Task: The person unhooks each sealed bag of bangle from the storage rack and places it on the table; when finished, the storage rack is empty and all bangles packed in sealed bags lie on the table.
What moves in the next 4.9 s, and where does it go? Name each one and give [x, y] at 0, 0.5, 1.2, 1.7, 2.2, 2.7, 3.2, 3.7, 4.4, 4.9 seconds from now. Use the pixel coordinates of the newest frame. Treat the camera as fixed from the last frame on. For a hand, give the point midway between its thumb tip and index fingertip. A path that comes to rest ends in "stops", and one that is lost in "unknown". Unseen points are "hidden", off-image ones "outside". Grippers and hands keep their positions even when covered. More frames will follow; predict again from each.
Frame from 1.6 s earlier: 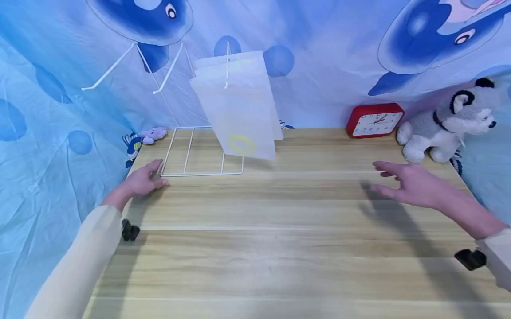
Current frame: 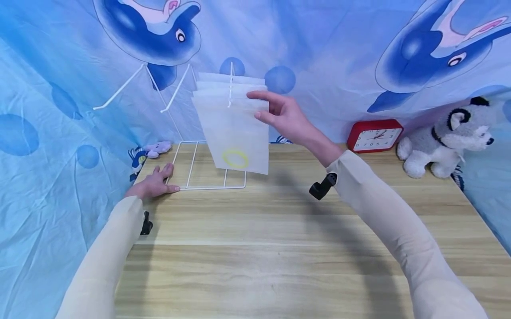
sealed bag with yellow bangle: [235, 131] [240, 133] [242, 140] [265, 142] [302, 151] [352, 161] [402, 174] [430, 194] [422, 215] [422, 221]
right hand: [247, 103] [244, 100] [248, 100] [276, 103] [319, 109] [377, 124] [439, 140] [466, 151] [439, 166] [438, 173]

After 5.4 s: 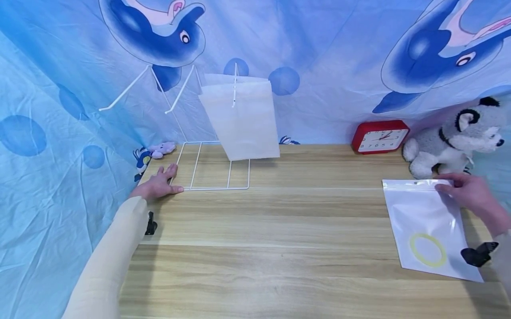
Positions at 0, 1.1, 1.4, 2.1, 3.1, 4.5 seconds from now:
right hand: [441, 183] [433, 188] [433, 188] [379, 161] [276, 103] [257, 96]

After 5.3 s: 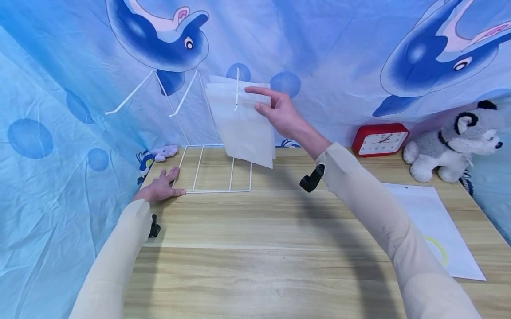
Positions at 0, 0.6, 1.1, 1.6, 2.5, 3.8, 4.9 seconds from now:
sealed bag with white bangle: [245, 125] [243, 137] [243, 143] [249, 148] [294, 161] [365, 192] [351, 188]
right hand: [245, 95] [248, 101] [250, 107] [259, 112] [311, 126] [392, 153] [363, 147]

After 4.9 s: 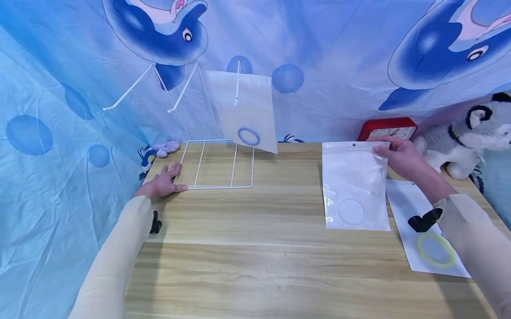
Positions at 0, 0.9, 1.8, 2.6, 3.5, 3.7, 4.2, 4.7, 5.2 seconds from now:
sealed bag with white bangle: [355, 185] [354, 188] [354, 189] [352, 191] [348, 194] stops
right hand: [369, 143] [376, 143] [371, 152] [367, 157] [307, 135] [294, 119] [274, 92] [260, 84] [252, 82]

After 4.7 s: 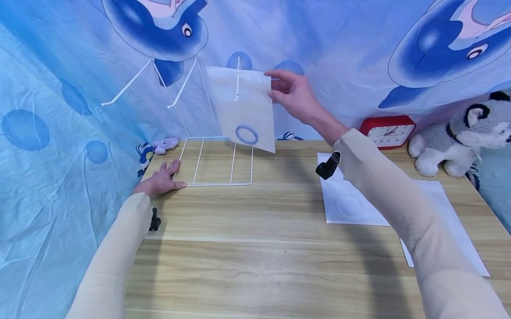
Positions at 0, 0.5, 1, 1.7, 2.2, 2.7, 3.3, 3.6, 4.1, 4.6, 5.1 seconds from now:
sealed bag with blue bangle: [244, 109] [243, 108] [245, 111] [247, 125] [247, 132] [246, 135] [262, 145] [272, 152] [283, 174] [291, 166] [291, 171]
right hand: [261, 81] [253, 78] [253, 77] [256, 86] [258, 92] [261, 96] [282, 107] [294, 117] [302, 138] [310, 128] [308, 136]

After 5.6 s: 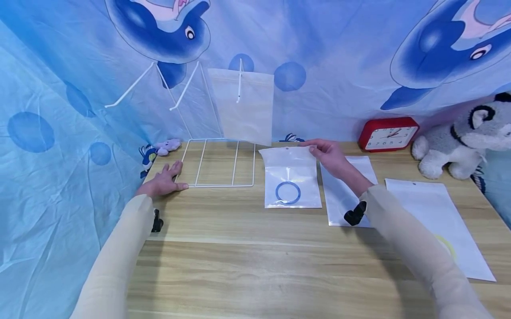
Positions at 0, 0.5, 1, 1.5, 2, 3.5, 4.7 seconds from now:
right hand: [302, 145] [301, 150] [300, 151] [304, 135] [298, 124] [259, 74] [250, 83]

